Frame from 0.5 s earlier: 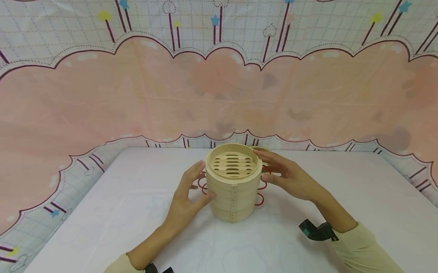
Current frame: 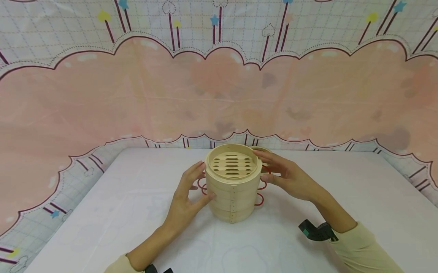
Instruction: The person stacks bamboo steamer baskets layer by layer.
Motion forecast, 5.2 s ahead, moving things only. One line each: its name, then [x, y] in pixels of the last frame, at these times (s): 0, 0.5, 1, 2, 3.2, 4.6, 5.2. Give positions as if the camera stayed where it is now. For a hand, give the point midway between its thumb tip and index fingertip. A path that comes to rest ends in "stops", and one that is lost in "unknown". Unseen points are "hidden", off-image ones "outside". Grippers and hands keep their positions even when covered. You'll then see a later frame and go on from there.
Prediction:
right hand: [253, 166] [253, 165] [264, 153] [263, 169] [263, 174] [265, 178] [269, 170]

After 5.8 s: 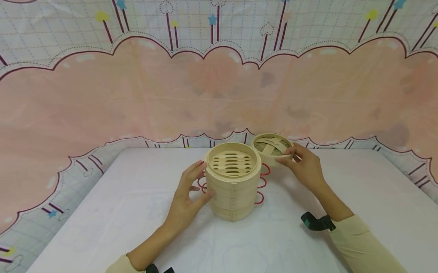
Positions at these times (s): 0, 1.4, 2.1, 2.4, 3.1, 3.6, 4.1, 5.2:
round woven bamboo steamer lid: [272, 148] [276, 135] [264, 138] [259, 141] [244, 147] [238, 149] [235, 152] [233, 152]
right hand: [277, 158] [285, 145] [277, 149] [273, 152] [260, 156] [255, 157] [253, 160] [251, 160]

